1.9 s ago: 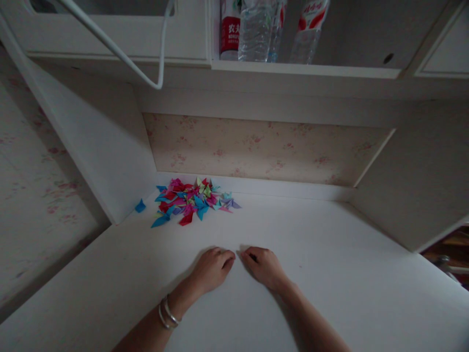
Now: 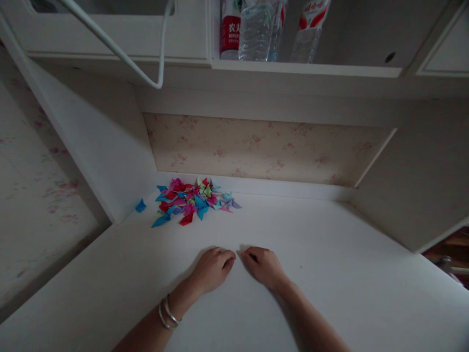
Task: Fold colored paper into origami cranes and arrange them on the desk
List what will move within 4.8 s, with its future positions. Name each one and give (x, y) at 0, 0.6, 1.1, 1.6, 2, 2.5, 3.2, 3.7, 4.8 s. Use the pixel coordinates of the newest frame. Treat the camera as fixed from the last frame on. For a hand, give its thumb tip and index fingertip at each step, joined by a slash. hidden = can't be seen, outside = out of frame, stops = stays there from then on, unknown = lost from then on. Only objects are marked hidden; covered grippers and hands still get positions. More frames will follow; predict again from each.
lavender paper crane: (236, 204) (236, 204) (225, 201) (235, 219) (247, 239) (245, 253) (238, 254) (239, 254) (243, 253)
left hand: (232, 260)/(236, 261) (232, 260)/(234, 263) (230, 260)/(232, 262) (229, 259)/(232, 263) (234, 257)/(236, 259) (239, 261)/(238, 265) (236, 257)/(236, 267) (237, 257)/(241, 261) (233, 250)/(234, 256)
right hand: (245, 253)/(246, 263) (243, 235)/(242, 244) (228, 214)/(222, 211) unknown

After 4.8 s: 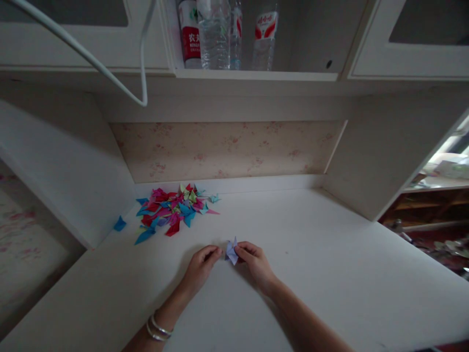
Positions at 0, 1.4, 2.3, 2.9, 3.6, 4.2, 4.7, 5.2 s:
lavender paper crane: (232, 251) (260, 196) stops
left hand: (222, 250)/(224, 257) (258, 193)/(259, 193) (240, 209)/(243, 208) (213, 251)/(214, 248) stops
right hand: (235, 247)/(232, 252) (224, 273)/(225, 274) (226, 269)/(220, 272) (226, 264)/(221, 270) (224, 267)/(222, 273) (222, 229)/(221, 233) (207, 197)/(212, 192) (218, 198)/(218, 197)

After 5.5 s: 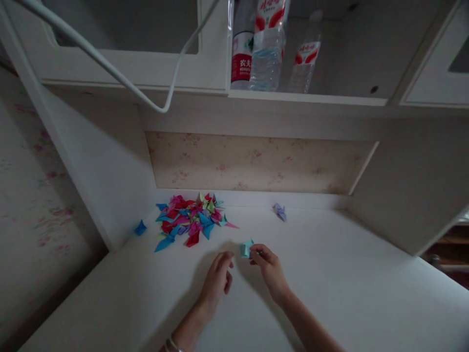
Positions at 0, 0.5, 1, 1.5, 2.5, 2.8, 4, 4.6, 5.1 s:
pale blue paper crane: (247, 248) (243, 263) (241, 267) (244, 263) (245, 268) (245, 268) (244, 269) (247, 268) (243, 264)
left hand: (230, 255)/(234, 257) (241, 269)/(241, 278) (241, 273)/(246, 272) (242, 267)/(246, 272) (244, 270)/(249, 280) (245, 270)/(250, 278) (244, 270)/(249, 277) (245, 270)/(249, 278) (242, 268)/(246, 274)
right hand: (250, 250)/(249, 251) (259, 264)/(258, 257) (253, 272)/(250, 263) (256, 267)/(249, 260) (254, 267)/(248, 257) (253, 269)/(248, 258) (252, 268)/(249, 259) (256, 263)/(250, 261) (254, 264)/(250, 268)

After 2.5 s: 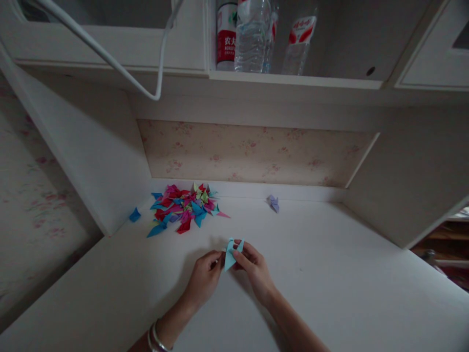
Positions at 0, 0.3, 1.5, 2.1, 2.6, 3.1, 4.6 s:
pale blue paper crane: (232, 254) (231, 254) (230, 256) (232, 255) (228, 252) (250, 238) (276, 212)
left hand: (227, 255)/(231, 265) (227, 255)/(232, 263) (227, 255)/(232, 262) (227, 255)/(232, 263) (223, 253)/(229, 259) (232, 264)/(231, 280) (235, 269)/(231, 285)
right hand: (236, 252)/(232, 244) (234, 254)/(232, 245) (234, 254)/(233, 246) (238, 249)/(234, 247) (236, 250)/(234, 254) (257, 232)/(257, 238) (284, 215)/(281, 217)

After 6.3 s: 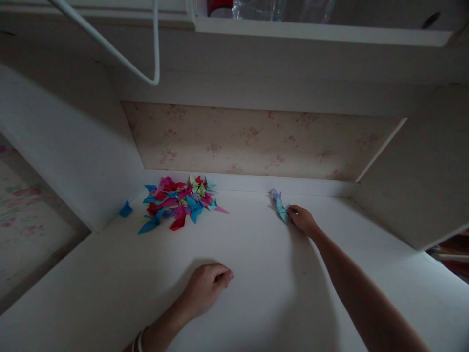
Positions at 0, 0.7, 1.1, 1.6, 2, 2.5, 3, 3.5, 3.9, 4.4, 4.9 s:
left hand: (231, 272)/(228, 290) (232, 272)/(227, 289) (232, 272)/(227, 289) (232, 272)/(226, 289) (232, 271)/(225, 288) (230, 270)/(225, 286) (230, 269)/(224, 287) (229, 272)/(225, 288) (223, 254)/(224, 260) (212, 207)/(212, 208) (219, 208)/(221, 205)

